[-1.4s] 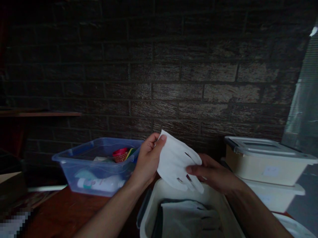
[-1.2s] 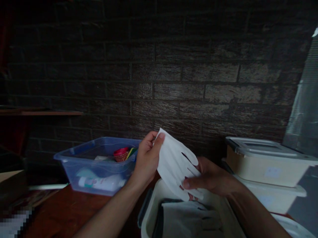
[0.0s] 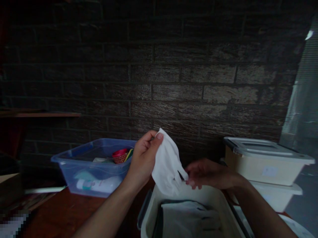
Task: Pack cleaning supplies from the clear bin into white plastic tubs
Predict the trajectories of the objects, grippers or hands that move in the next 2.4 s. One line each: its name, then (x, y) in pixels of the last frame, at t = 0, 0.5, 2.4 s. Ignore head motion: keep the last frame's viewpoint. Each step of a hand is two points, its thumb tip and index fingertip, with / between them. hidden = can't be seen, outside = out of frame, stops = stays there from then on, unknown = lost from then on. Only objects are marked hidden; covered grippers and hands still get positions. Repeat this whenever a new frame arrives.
white fabric glove: (168, 165) (191, 191) (187, 187)
left hand: (165, 137)/(164, 145) (189, 161)/(186, 164) (186, 162)/(191, 161)
right hand: (190, 185)/(185, 176) (198, 178)/(196, 181) (199, 198)/(198, 198)

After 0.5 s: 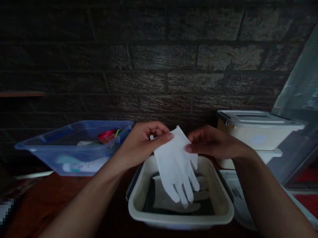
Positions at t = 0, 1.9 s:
left hand: (175, 136)/(173, 140) (172, 137)/(178, 136)
right hand: (185, 153)/(184, 155) (187, 170)/(186, 170)

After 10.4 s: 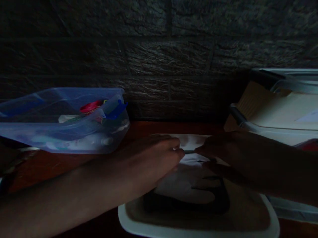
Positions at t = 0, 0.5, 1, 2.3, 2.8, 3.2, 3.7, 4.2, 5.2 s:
grey tub lid with handle: (298, 208) (298, 208) (298, 208) (299, 196) outside hidden (191, 167) stops

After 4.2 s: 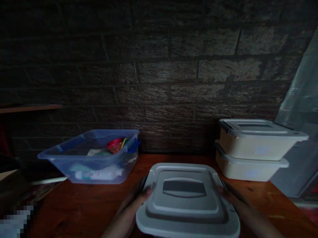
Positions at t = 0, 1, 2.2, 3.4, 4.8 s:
white plastic tub with grey latches: hidden hidden (186, 234) outside (300, 227)
grey tub lid with handle: (185, 192) (184, 192) (185, 190) (232, 202) (297, 195)
left hand: (147, 186)/(149, 176) (152, 186)/(149, 171) (155, 180)/(158, 175) outside/(182, 194) (283, 234)/(241, 180)
right hand: (221, 184)/(212, 179) (213, 188)/(214, 176) (219, 177)/(212, 163) (301, 235)/(275, 194) outside

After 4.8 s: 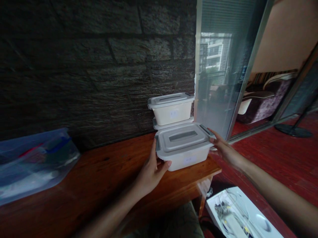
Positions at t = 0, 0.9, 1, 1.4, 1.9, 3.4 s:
cream plastic tub with label: (172, 112) (172, 112) (172, 112) (172, 112) (171, 113) (83, 200)
grey tub lid with handle: (171, 100) (171, 100) (171, 100) (171, 100) (170, 99) (86, 173)
left hand: (169, 162)/(154, 141) (160, 141)/(159, 138) (160, 141)/(159, 138) (148, 137)/(151, 139) (145, 100)/(147, 103) (36, 187)/(46, 193)
right hand: (211, 139)/(208, 129) (208, 132)/(204, 128) (208, 132)/(205, 128) (211, 126)/(209, 125) (191, 90)/(192, 93) (119, 155)/(116, 163)

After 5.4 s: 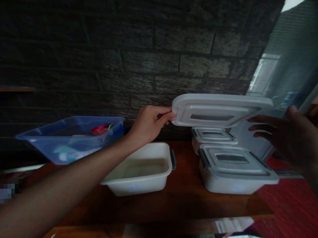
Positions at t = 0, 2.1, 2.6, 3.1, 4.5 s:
cream plastic tub with label: (139, 172) (143, 163) (159, 155) (157, 157) (154, 156)
grey tub lid with handle: (219, 111) (228, 159) stops
left hand: (176, 114)/(175, 122) (122, 158)/(118, 142) (136, 150)/(132, 136) (134, 150)/(130, 137) (132, 151)/(128, 136)

